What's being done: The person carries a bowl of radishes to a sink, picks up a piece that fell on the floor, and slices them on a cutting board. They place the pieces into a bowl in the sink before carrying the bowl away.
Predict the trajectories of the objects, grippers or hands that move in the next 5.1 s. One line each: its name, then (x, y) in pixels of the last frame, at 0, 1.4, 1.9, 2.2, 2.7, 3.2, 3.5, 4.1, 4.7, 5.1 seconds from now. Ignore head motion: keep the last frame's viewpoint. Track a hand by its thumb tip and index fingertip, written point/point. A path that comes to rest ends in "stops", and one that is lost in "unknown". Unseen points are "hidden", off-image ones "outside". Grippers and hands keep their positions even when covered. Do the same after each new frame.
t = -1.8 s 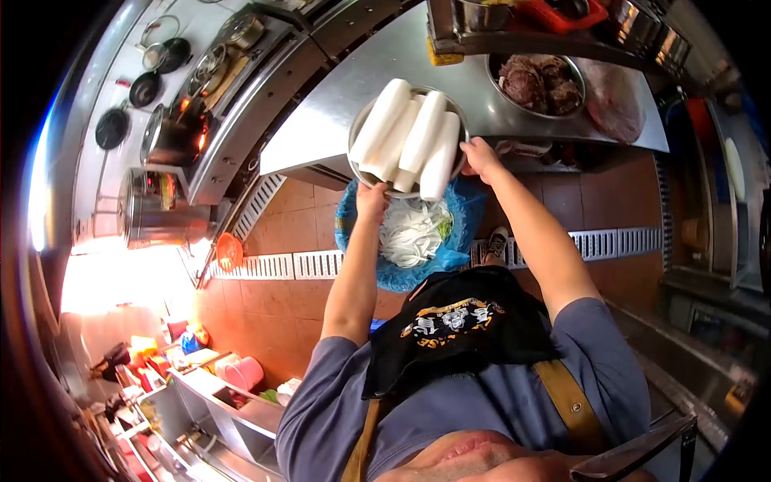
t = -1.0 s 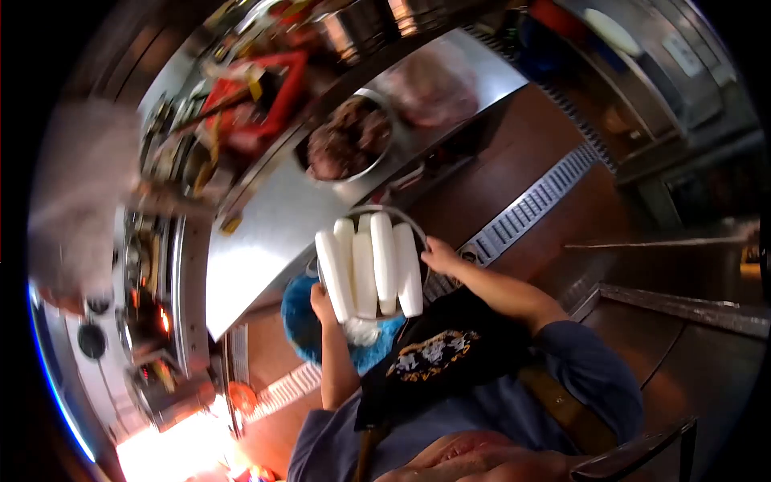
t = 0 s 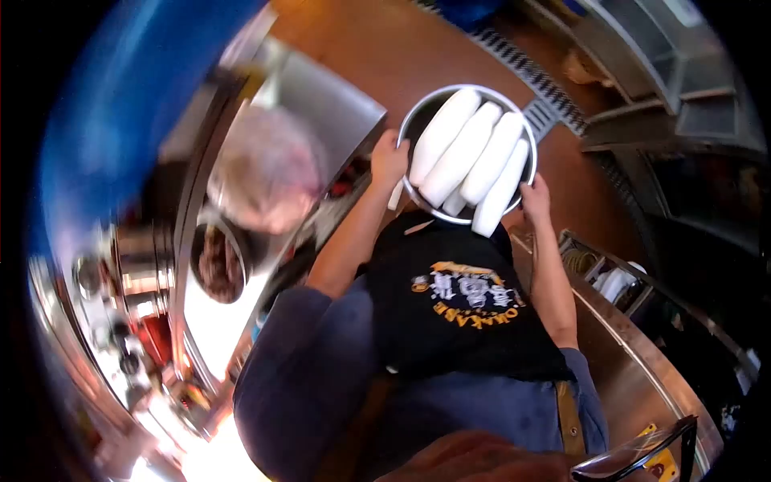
stainless steel bowl: (466, 154) outside outside (646, 3) (617, 54) hidden hidden hidden (618, 35) (618, 35)
peeled white radish: hidden hidden hidden hidden (401, 158) (401, 158) (401, 158) (417, 159) outside outside
bunch of peeled white radishes: (470, 157) outside outside stops
left hand: (406, 142)/(402, 141) outside outside outside (487, 94)/(492, 98) (475, 156)/(479, 161) (408, 162)/(406, 175) (430, 162)/(431, 168) (523, 23)/(509, 18) outside

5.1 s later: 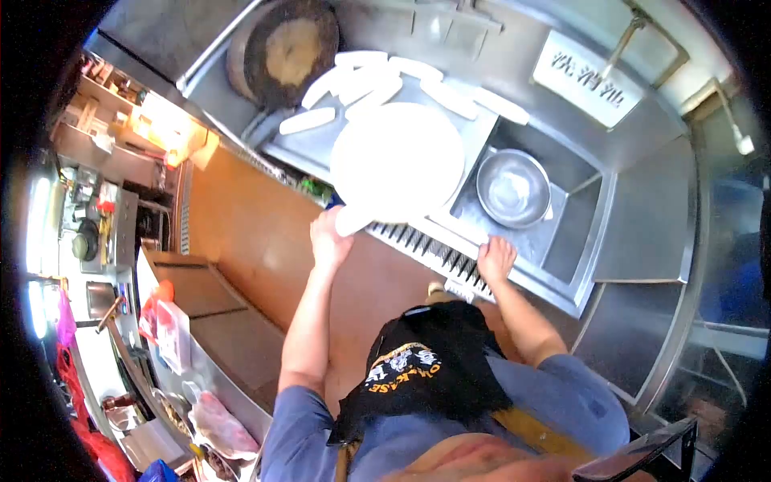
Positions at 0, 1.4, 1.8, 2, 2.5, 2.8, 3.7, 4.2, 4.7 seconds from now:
cleaver: hidden hidden (464, 114) (451, 139) (430, 145) (397, 146) (383, 145) (380, 142) (401, 170)
peeled white radish: (365, 211) (368, 150) (367, 155) (373, 163) (372, 161) (379, 160) (377, 160) (383, 163) (387, 164)
left hand: (347, 233)/(342, 210) (387, 176)/(390, 149) (386, 174)/(393, 150) (388, 182)/(395, 157) (383, 178)/(392, 157) (385, 164)/(385, 155) stops
right hand: (485, 245)/(491, 237) outside (478, 152)/(487, 140) (460, 177)/(465, 163) (445, 178)/(449, 167) (414, 170)/(421, 167) (397, 162)/(407, 164) (397, 164)/(408, 168) (415, 196)/(425, 202)

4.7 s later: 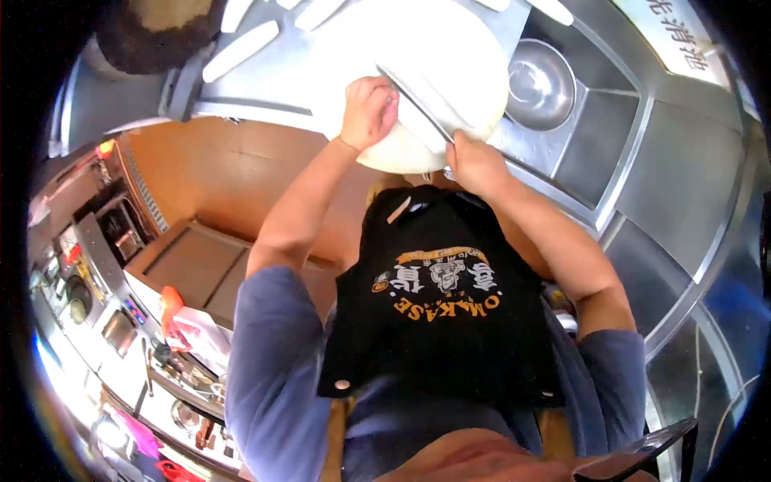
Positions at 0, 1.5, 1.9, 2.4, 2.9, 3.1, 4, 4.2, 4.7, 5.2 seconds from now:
cleaver: (419, 106) (400, 65) (473, 79) (517, 120) (573, 123) (595, 166) (598, 177) (571, 144) (510, 135) (413, 74)
peeled white radish: (410, 118) (383, 98) (410, 89) (491, 81) (560, 89) (560, 89) (560, 89) (560, 89) hidden hidden
peeled white radish: hidden hidden hidden hidden (604, 104) (605, 105) (633, 89) (601, 63) (384, 103) (376, 103)
left hand: (394, 104)/(396, 95) (372, 122)/(360, 91) (388, 114)/(384, 78) (496, 99)/(478, 69) (535, 89)/(531, 79) (582, 98)/(586, 89) (614, 91)/(607, 68) (549, 28)/(545, 16) (404, 79)/(372, 69) (390, 88)/(387, 81)
right hand: (450, 149)/(460, 151) (424, 117)/(434, 111) (474, 140)/(469, 138) (516, 155)/(505, 156) (568, 140)/(561, 145) (590, 193)/(585, 192) (589, 207)/(587, 204) (571, 164)/(571, 159) (524, 146)/(526, 151) (455, 122)/(462, 109)

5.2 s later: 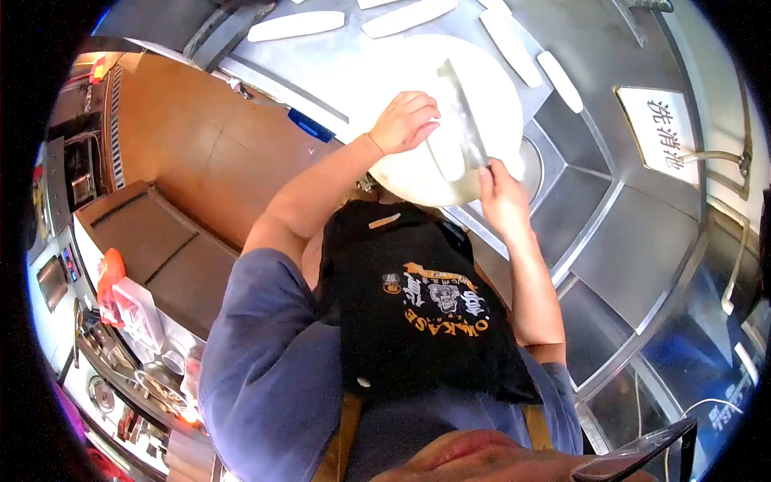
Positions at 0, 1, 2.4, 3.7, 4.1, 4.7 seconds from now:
cleaver: (463, 120) (426, 81) (442, 105) (467, 147) (467, 146) (469, 171)
peeled white radish: (443, 136) (430, 128) (440, 151) (454, 168) stops
left hand: (435, 124)/(437, 117) (435, 122)/(438, 116) (445, 140)/(447, 134) (451, 153)/(455, 146) stops
right hand: (485, 172)/(490, 163) (444, 133)/(454, 135) (453, 155)/(465, 162) (483, 206)/(497, 209) (480, 195)/(490, 203) (482, 222)/(492, 222)

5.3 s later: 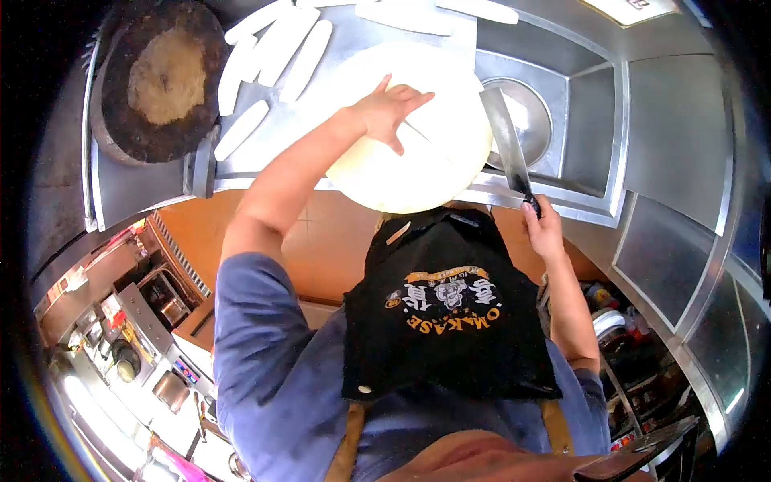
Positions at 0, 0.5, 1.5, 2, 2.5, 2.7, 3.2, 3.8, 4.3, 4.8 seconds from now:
cleaver: (507, 145) (462, 125) (463, 119) (585, 152) (583, 150) (566, 122) (421, 120) (389, 128) (370, 104) (401, 140)
peeled white radish: (422, 130) (410, 150) (411, 143) (535, 122) hidden hidden hidden hidden hidden hidden
peeled white radish: (479, 8) (479, 8) (479, 8) (479, 8) (512, 26) (481, 48) (394, 150) (391, 150) (384, 146) (397, 154)
left hand: (399, 145)/(428, 95) (414, 168)/(396, 142) (400, 161)/(394, 134) (515, 73)/(512, 55) (494, 38)/(496, 15) (473, 66)/(468, 53) (401, 143)/(376, 129) (389, 139)/(387, 134) stops
right hand: (522, 205)/(524, 204) (475, 181)/(483, 163) (468, 175)/(471, 165) (577, 191)/(575, 185) (578, 194)/(576, 187) (566, 173)/(563, 167) (455, 158)/(458, 144) (422, 171)/(435, 168) (398, 145)/(413, 145) (427, 183)/(440, 181)

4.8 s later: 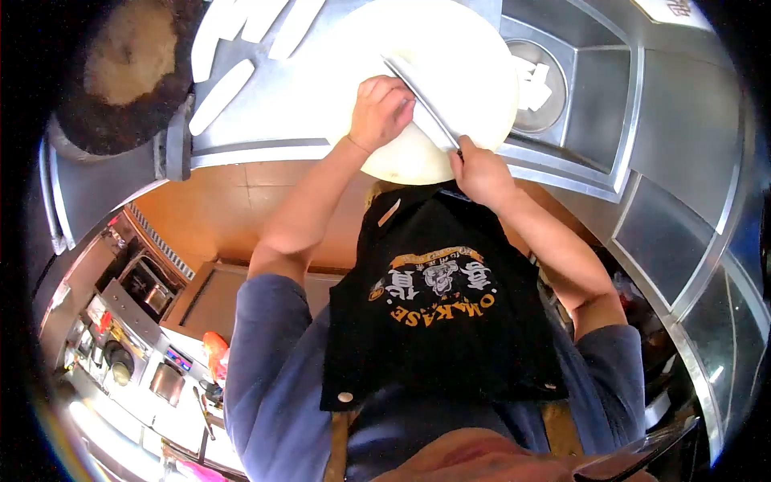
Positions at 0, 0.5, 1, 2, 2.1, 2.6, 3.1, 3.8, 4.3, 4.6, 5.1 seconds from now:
cleaver: (423, 105) (497, 155) (462, 77) (558, 93) (595, 106) (601, 121) (458, 67) (439, 99) (407, 63) (396, 57) (436, 104)
peeled white radish: (419, 120) (429, 97) (432, 107) (525, 80) (554, 87) hidden hidden hidden hidden hidden hidden
peeled white radish: outside outside outside outside outside outside (437, 102) (433, 120) (423, 110) (423, 112) (430, 121)
left hand: (409, 105)/(410, 98) (403, 98)/(442, 62) (423, 127)/(405, 100) (516, 92)/(516, 62) (523, 66)/(524, 38) outside (445, 92)/(403, 79) (422, 100)/(423, 93) stops
right hand: (454, 155)/(465, 153) (522, 210)/(524, 204) (484, 149)/(490, 128) (550, 137)/(545, 131) (582, 146)/(577, 142) (593, 159)/(587, 155) (502, 119)/(499, 108) (483, 152)/(489, 140) (445, 110)/(459, 113) (431, 106)/(448, 104) (466, 155)/(480, 154)

